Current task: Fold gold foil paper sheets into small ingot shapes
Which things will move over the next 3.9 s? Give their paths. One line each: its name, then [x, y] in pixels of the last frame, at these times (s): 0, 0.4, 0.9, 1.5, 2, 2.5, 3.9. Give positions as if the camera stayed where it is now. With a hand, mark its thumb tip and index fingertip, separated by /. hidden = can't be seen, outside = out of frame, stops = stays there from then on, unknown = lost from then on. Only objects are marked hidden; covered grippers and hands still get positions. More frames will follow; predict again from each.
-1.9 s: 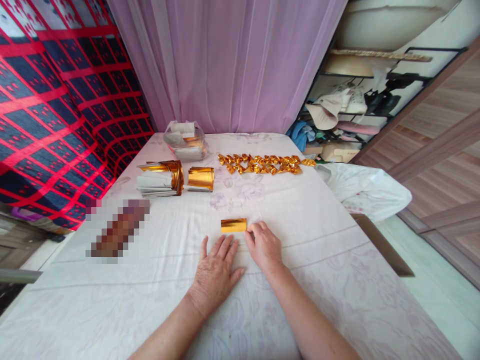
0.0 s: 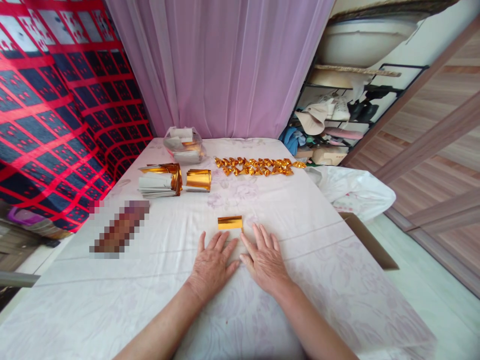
gold foil paper sheet: [230, 227] [230, 227] [230, 227] [230, 227] [230, 227] [230, 229] [232, 240]
left hand: [240, 259]/[237, 240] [235, 259]/[233, 240] [222, 262]/[224, 243] [225, 263]/[225, 243] [221, 256]/[223, 244] [218, 247]/[220, 230] [220, 252]/[225, 249]
right hand: [241, 254]/[240, 235] [241, 253]/[239, 237] [242, 253]/[239, 237] [224, 259]/[223, 236] [240, 249]/[236, 235] [240, 237]/[239, 228] [246, 234]/[244, 235]

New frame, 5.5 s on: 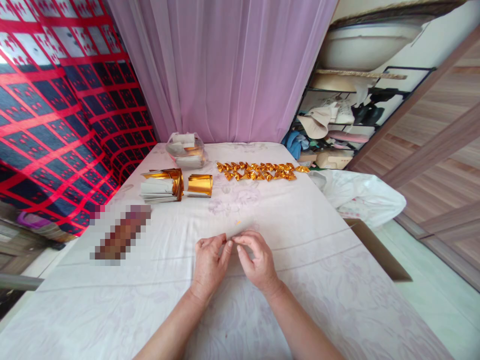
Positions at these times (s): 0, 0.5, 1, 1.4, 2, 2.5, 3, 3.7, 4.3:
gold foil paper sheet: [233, 226] [233, 240] [233, 236] [235, 240] stops
left hand: [229, 242]/[230, 243] [223, 239]/[222, 251] [223, 248]/[227, 243] [237, 267]/[238, 251] [237, 271]/[238, 250] [230, 265]/[232, 259] [224, 251]/[228, 245] [234, 268]/[238, 253] [239, 272]/[237, 252]
right hand: [242, 247]/[234, 242] [245, 232]/[244, 234] [247, 237]/[246, 239] [250, 238]/[248, 235] [256, 257]/[241, 250] [248, 257]/[242, 256] [246, 245]/[247, 252] [245, 244]/[248, 251] [245, 245]/[248, 248]

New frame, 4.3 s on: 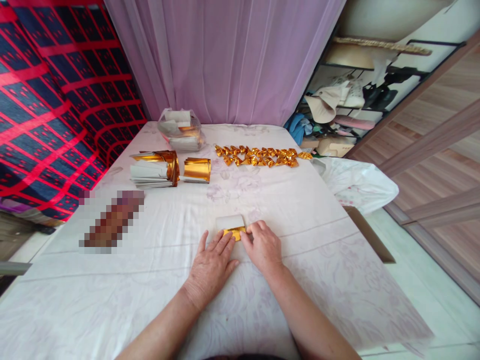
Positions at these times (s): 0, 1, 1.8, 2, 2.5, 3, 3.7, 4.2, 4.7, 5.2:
left hand: [238, 258]/[236, 239] [238, 259]/[236, 240] [238, 258]/[238, 240] [238, 258]/[239, 241] [229, 262]/[231, 244] [220, 263]/[223, 246] [221, 259]/[222, 246] [226, 261]/[226, 245] [227, 248]/[230, 244] [231, 244]/[229, 242]
right hand: [244, 231]/[247, 235] [245, 237]/[245, 235] [241, 230]/[236, 230] [241, 231]/[237, 230] [242, 231]/[237, 230] [242, 231]/[237, 231] [246, 233]/[241, 231] [241, 241]/[232, 238] [242, 246]/[231, 237] [238, 246]/[232, 241]

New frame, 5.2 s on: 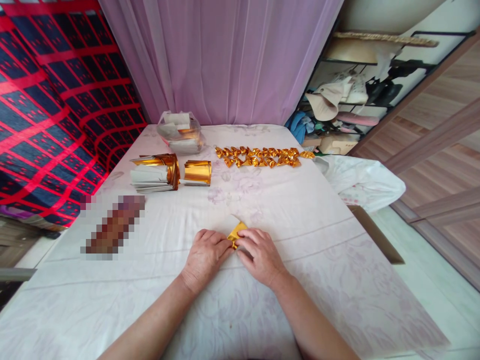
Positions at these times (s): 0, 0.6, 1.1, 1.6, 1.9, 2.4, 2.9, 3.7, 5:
left hand: [233, 248]/[231, 246] [223, 246]/[225, 245] [226, 241]/[223, 244] [226, 240]/[223, 244] [225, 239]/[222, 244] [225, 241]/[221, 244] [223, 241]/[221, 243] [222, 240]/[221, 239] [224, 238]/[222, 235]
right hand: [240, 249]/[234, 245] [238, 240]/[236, 244] [238, 238]/[237, 242] [237, 236]/[237, 240] [237, 235]/[238, 240] [236, 235]/[237, 240] [236, 236]/[238, 240] [235, 238]/[235, 237] [242, 237]/[238, 239]

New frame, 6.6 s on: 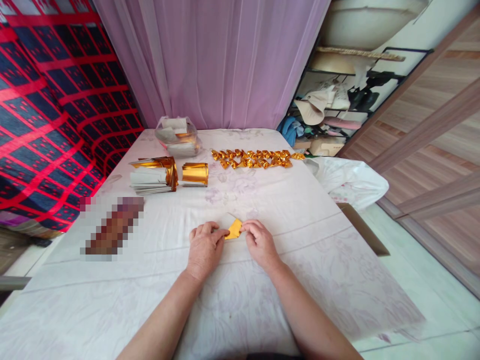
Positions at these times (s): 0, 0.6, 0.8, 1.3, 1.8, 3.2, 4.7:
gold foil paper sheet: [233, 229] [233, 229] [233, 230] [229, 230] [228, 231] [224, 238] [222, 236]
left hand: [221, 236]/[229, 233] [230, 241]/[229, 235] [229, 241]/[227, 234] [228, 239]/[225, 232] [227, 238]/[225, 231] [220, 241]/[223, 235] [221, 242]/[221, 236]
right hand: [251, 234]/[240, 232] [250, 233]/[239, 225] [250, 234]/[240, 227] [245, 239]/[233, 233] [240, 236]/[232, 231] [229, 245]/[227, 246] [231, 236]/[234, 240]

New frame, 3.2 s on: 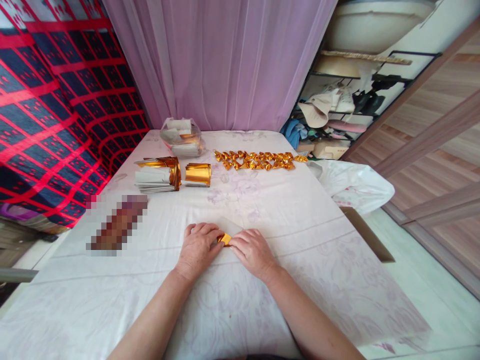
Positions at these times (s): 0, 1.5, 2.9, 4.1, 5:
right hand: [229, 245]/[228, 246] [231, 236]/[234, 240] [235, 237]/[233, 237] [229, 240]/[230, 240] [234, 243]/[228, 238]

